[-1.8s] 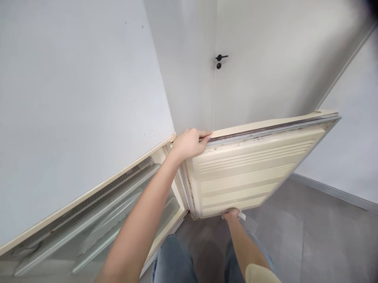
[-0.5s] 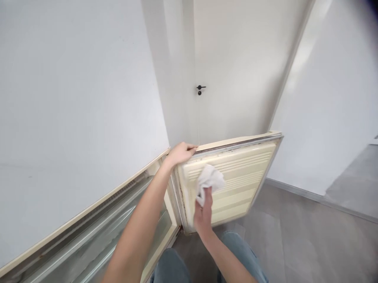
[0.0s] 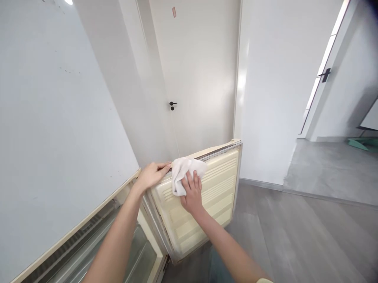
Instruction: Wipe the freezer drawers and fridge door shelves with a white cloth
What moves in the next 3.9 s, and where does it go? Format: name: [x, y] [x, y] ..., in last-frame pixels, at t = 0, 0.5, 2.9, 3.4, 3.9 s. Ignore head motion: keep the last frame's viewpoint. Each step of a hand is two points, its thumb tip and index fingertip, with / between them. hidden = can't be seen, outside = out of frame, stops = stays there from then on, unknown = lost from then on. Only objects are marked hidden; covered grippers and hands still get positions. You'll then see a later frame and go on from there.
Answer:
white cloth: [187, 172] [231, 154] [237, 140] [259, 149] [291, 169]
small freezer door with ribbed cream lining: [201, 200] [197, 198] [200, 180] [226, 206] [250, 230]
left hand: [171, 165]/[174, 165] [170, 167]/[173, 164] [164, 194]/[175, 185] unknown
right hand: [181, 192]/[180, 177] [224, 165]/[231, 155] [241, 141]/[241, 147] [262, 151]/[258, 156] [301, 174]/[284, 172]

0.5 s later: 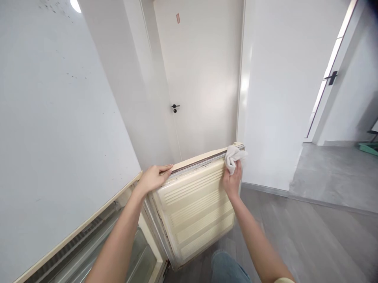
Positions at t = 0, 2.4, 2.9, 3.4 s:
white cloth: [234, 158] [240, 144] [263, 153] [297, 176]
small freezer door with ribbed cream lining: [198, 203] [202, 184] [228, 211] [253, 239]
left hand: [172, 170]/[174, 167] [165, 198]/[176, 189] unknown
right hand: [227, 169]/[234, 159] [244, 145]/[245, 150] [266, 156]/[262, 160] [307, 181]/[290, 178]

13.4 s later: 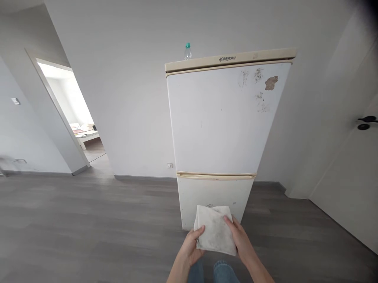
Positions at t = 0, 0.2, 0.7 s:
right hand: [226, 215]/[224, 208] [223, 220]/[218, 213] [225, 216]/[224, 217]

